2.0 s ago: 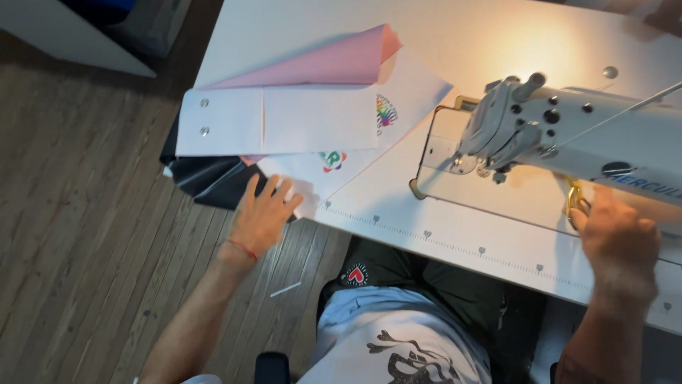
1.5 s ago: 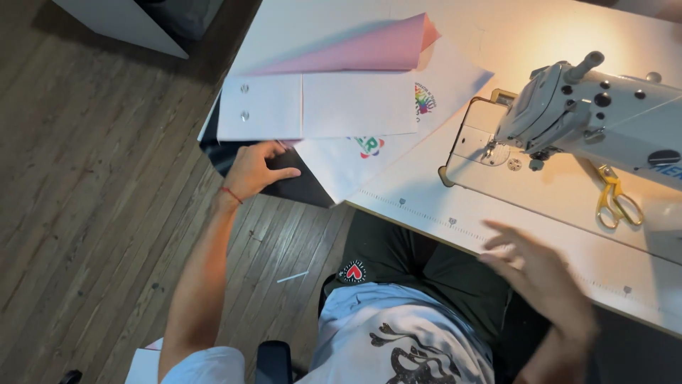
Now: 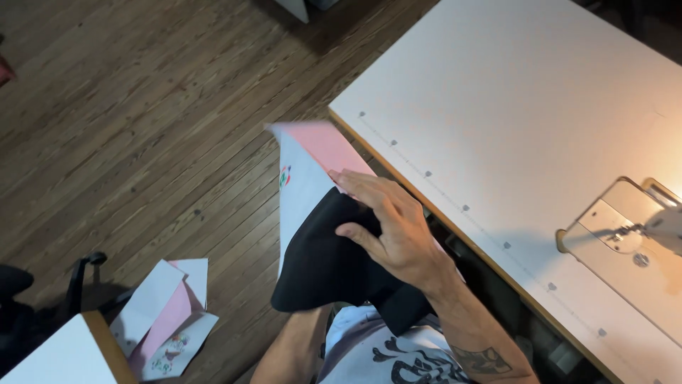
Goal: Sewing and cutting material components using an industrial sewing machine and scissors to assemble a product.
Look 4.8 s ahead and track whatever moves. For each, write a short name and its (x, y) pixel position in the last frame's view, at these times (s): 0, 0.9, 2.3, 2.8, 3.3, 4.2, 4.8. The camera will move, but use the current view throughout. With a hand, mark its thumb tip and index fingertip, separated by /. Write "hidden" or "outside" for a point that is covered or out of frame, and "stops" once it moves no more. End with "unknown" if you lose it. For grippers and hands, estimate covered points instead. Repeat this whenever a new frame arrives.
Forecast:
pink, white and black fabric assembly: (336, 224) (340, 220) (363, 206) (361, 206) (362, 202) (362, 205) (369, 199)
left hand: (344, 229)/(346, 207) (337, 219)/(344, 205) (350, 207)/(350, 199) (347, 203)/(344, 199) (365, 210)/(366, 197) (348, 204)/(351, 194) (372, 213)/(368, 201)
right hand: (337, 232)/(340, 186) (362, 196)/(367, 183) (368, 216)/(390, 206) (377, 210)/(382, 203) (379, 203)/(383, 204) (381, 213)/(384, 206) (379, 215)/(385, 200)

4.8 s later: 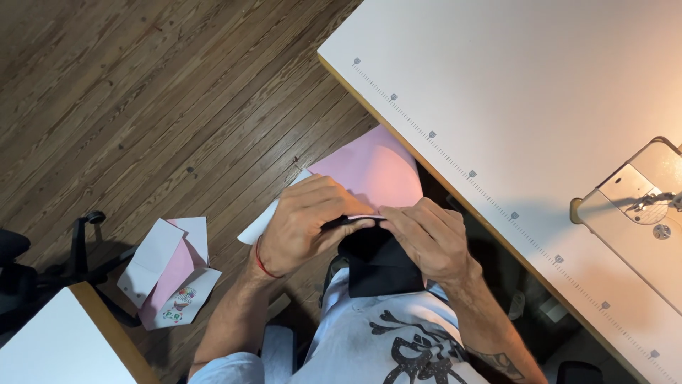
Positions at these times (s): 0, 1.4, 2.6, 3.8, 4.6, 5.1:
pink, white and black fabric assembly: (368, 208) (489, 214) (502, 212) (521, 224) (519, 214) (531, 217)
left hand: (372, 228)/(367, 214) (597, 227)/(606, 217) (598, 223)/(597, 218) (619, 228)/(618, 214) (641, 132)/(644, 134) (574, 258)/(606, 248)
right hand: (381, 221)/(387, 207) (569, 251)/(604, 250) (564, 293)/(575, 271) (556, 287)/(573, 270) (556, 282)/(569, 271) (569, 276)/(584, 270)

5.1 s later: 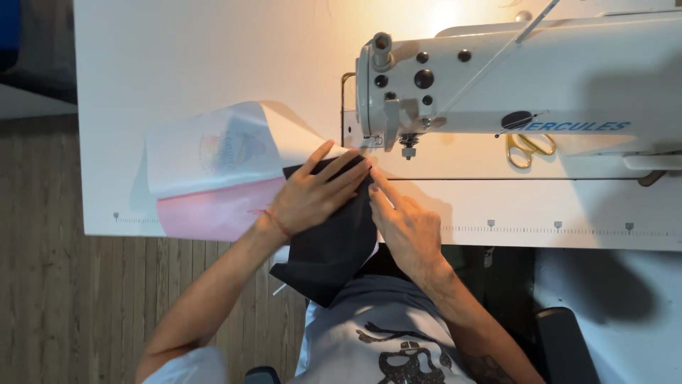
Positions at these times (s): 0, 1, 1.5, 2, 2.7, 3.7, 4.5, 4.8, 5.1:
pink, white and black fabric assembly: (293, 203) (300, 202) (298, 204) (302, 203) (302, 188) (291, 181) (287, 198) (282, 185) (281, 176)
left hand: (354, 196)/(363, 170) (346, 167)/(360, 160) (346, 166)/(354, 160) (349, 170)/(359, 158) (348, 149)/(352, 144) (352, 141)/(361, 134) (360, 174)/(361, 139) stops
right hand: (375, 206)/(377, 192) (370, 206)/(379, 188) (372, 206)/(380, 191) (374, 205)/(380, 187) (370, 191)/(377, 168) (367, 184)/(374, 165) (367, 194)/(371, 170) (384, 203)/(388, 180) (517, 201)/(528, 190)

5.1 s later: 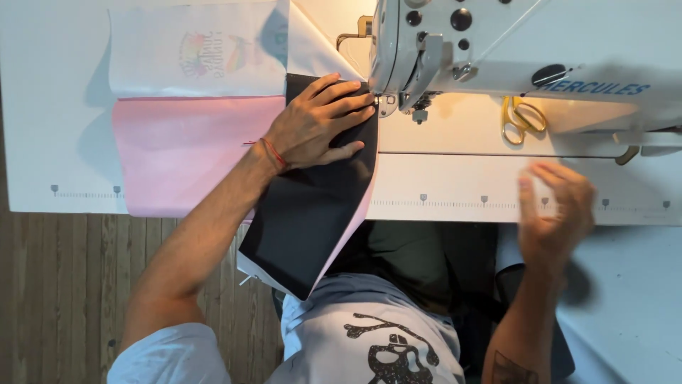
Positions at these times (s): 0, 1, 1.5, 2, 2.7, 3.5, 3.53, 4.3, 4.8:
pink, white and black fabric assembly: (282, 144) (284, 136) (280, 129) (281, 134) (279, 127) (280, 147) (279, 145) (283, 138) (285, 149)
sewing machine reverse lever: (644, 138) (636, 144) (622, 148) (643, 143) (643, 146) hidden hidden (651, 142) (651, 142)
left hand: (364, 148)/(368, 113) (365, 147)/(374, 121) (364, 146)/(373, 121) (363, 149)/(372, 123) (360, 144)/(372, 120) (264, 212)/(278, 208) (266, 213)/(285, 215) (347, 199)/(359, 168) (341, 205)/(358, 172)
right hand: (521, 181)/(533, 170) (572, 171)/(620, 150) (580, 179)/(590, 156) (568, 169)/(629, 150) (566, 171)/(627, 152) (340, 286)/(352, 237) (336, 285)/(346, 236) (339, 291)/(336, 254) (368, 218)/(386, 174)

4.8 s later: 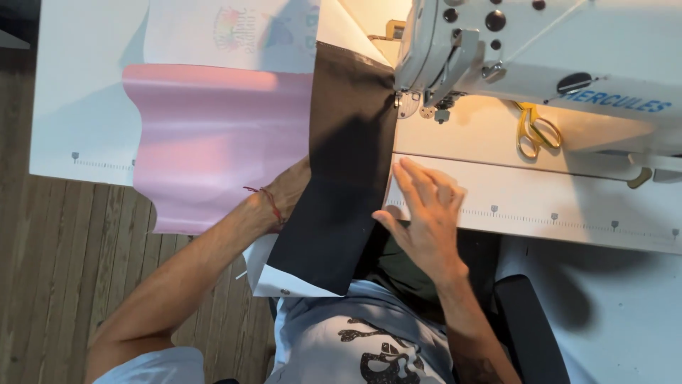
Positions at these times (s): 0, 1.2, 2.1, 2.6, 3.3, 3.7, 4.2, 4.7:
pink, white and black fabric assembly: (298, 139) (296, 135) (297, 121) (299, 118) (295, 121) (295, 125) (300, 124) (295, 128)
left hand: (349, 199)/(369, 167) (350, 187)/(364, 166) (376, 162)/(397, 138) (374, 163)/(389, 142) (369, 167)/(391, 145) (326, 189)/(293, 194) (345, 173)/(306, 125) (322, 147)/(309, 161)

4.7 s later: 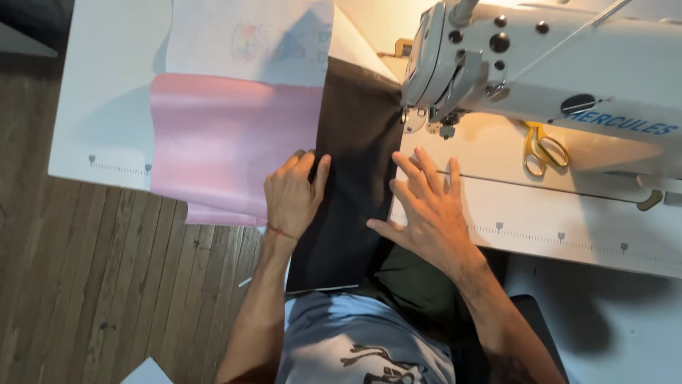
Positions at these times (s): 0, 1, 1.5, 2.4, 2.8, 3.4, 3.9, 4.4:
pink, white and black fabric assembly: (304, 139) (307, 133) (308, 126) (304, 125) (301, 114) (301, 111) (306, 115) (303, 119)
left hand: (328, 157)/(315, 171) (391, 173)/(397, 144) (391, 175)/(396, 144) (394, 161)/(397, 129) (395, 151)/(394, 122) (393, 146)/(393, 121) (389, 178)/(402, 152) (383, 179)/(393, 152)
right hand: (371, 227)/(397, 189) (374, 220)/(398, 180) (375, 217)/(399, 179) (381, 198)/(403, 163) (383, 188)/(404, 154) (382, 182)/(405, 145) (379, 210)/(404, 163) (382, 209)/(403, 165)

